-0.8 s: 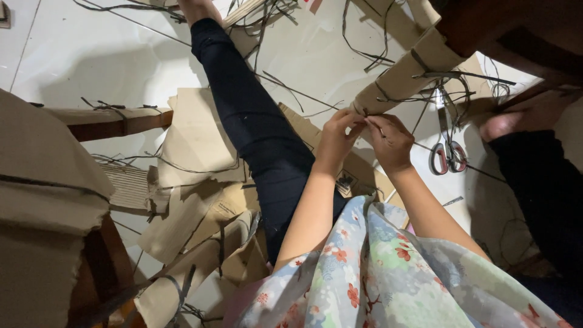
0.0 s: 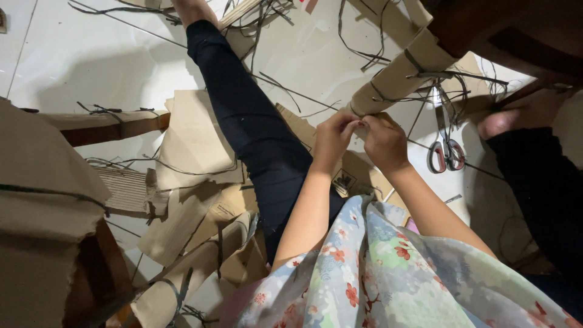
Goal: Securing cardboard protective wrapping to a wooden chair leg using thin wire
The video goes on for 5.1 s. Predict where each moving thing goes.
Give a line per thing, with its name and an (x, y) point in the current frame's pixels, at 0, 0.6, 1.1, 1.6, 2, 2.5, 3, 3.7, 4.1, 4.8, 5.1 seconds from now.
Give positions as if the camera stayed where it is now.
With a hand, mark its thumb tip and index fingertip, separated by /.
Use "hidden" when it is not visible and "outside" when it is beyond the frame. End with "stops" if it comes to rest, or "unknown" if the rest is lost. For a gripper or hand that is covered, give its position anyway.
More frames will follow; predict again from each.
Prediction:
scissors with black and red handles: (444, 134) (444, 134) (444, 134) (446, 124) (443, 129) (428, 156) (520, 202) (527, 182) (510, 186) (478, 178) (481, 183)
left hand: (360, 122)/(357, 117) (355, 123)/(340, 113) (340, 116)/(326, 110) (362, 147)/(361, 140) (375, 161)/(376, 156) (365, 176)/(371, 171) (393, 183)/(381, 163) (371, 155)/(352, 127) (403, 189)/(392, 151) (404, 207)/(404, 188) (420, 212)/(417, 193)
right hand: (367, 121)/(363, 122) (368, 128)/(364, 126) (391, 131)/(391, 129) (432, 124)/(439, 114) (427, 134)/(447, 125) (415, 153)/(421, 152) (491, 169)/(480, 167) (514, 151)/(497, 147) (487, 155)/(477, 153) (442, 160)/(433, 159) (447, 160)/(434, 157)

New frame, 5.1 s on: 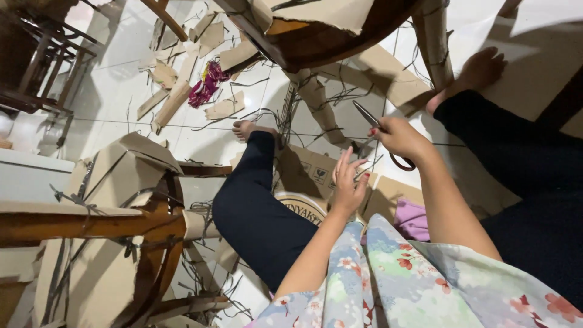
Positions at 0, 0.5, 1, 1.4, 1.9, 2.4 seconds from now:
scissors with black and red handles: (383, 132) (386, 135) (381, 142) (370, 147) (338, 150) (314, 158)
left hand: (369, 173)/(366, 162) (380, 181)/(380, 170) (392, 194)/(399, 183) (398, 194)/(389, 189) (372, 217)/(373, 212) (367, 212)/(357, 189)
right hand: (373, 131)/(371, 134) (375, 133)/(375, 135) (369, 138)/(377, 145) (354, 139)/(356, 139) (329, 146)/(325, 147) (312, 162)/(311, 160)

